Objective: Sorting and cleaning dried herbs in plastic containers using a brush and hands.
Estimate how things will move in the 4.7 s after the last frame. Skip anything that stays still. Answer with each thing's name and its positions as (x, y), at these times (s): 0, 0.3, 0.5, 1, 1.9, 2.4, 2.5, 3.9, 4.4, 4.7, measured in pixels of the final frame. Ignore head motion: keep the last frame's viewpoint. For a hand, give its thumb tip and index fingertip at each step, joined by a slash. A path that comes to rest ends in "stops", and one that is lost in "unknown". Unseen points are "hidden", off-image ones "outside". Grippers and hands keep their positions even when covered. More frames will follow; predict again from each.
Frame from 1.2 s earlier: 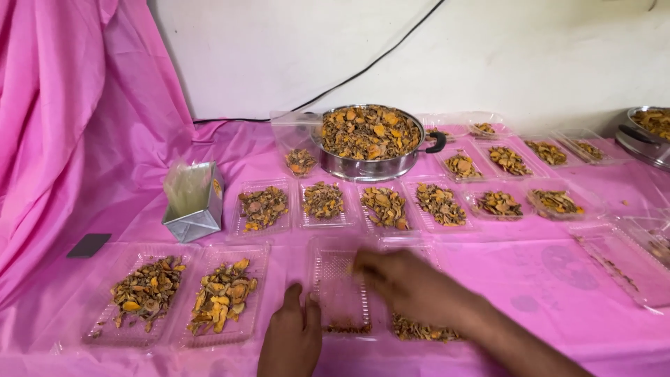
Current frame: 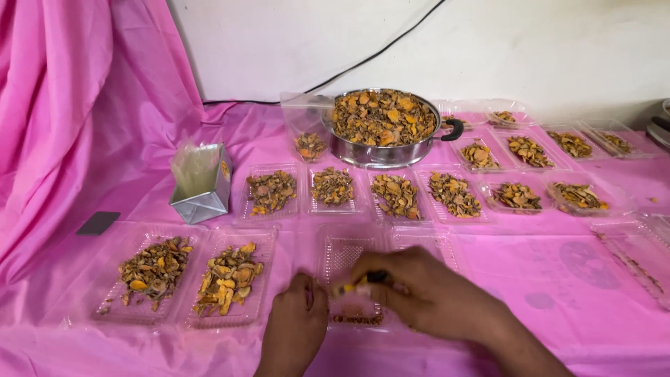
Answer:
small brush with yellow and black handle: (358, 283) (357, 300) (379, 294) (392, 295) (402, 292) (400, 296) (382, 280) (376, 234) (386, 294) (407, 280)
right hand: (358, 287)/(338, 286) (355, 308)/(350, 312) (388, 289)/(378, 296) (398, 285)/(390, 296) (406, 282)/(401, 293) (404, 289)/(397, 300) (385, 277)/(381, 287) (375, 235)/(378, 242) (370, 283)/(396, 296) (395, 287)/(395, 300)

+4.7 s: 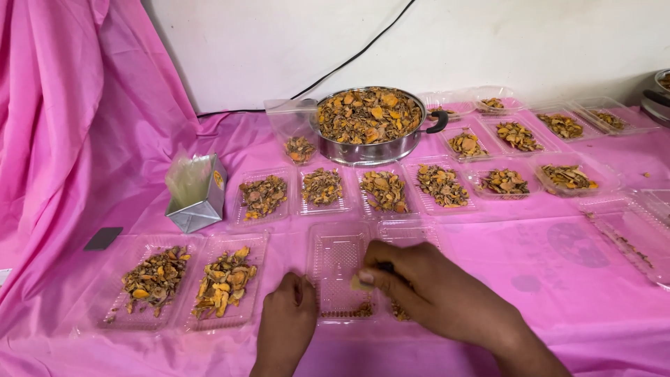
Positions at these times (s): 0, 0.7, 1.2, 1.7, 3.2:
small brush with yellow and black handle: (377, 270) (486, 237) (522, 251) (437, 282) (427, 246)
small dried herb slice: hidden hidden hidden (375, 244) (400, 254)
left hand: (306, 282)/(303, 302) (422, 321)/(439, 315) (431, 283)/(429, 290) (367, 244)/(369, 256) (396, 255)/(396, 265)
right hand: (364, 277)/(367, 289) (489, 237)/(490, 233) (526, 251)/(525, 246) (442, 281)/(426, 280) (419, 265)/(414, 254)

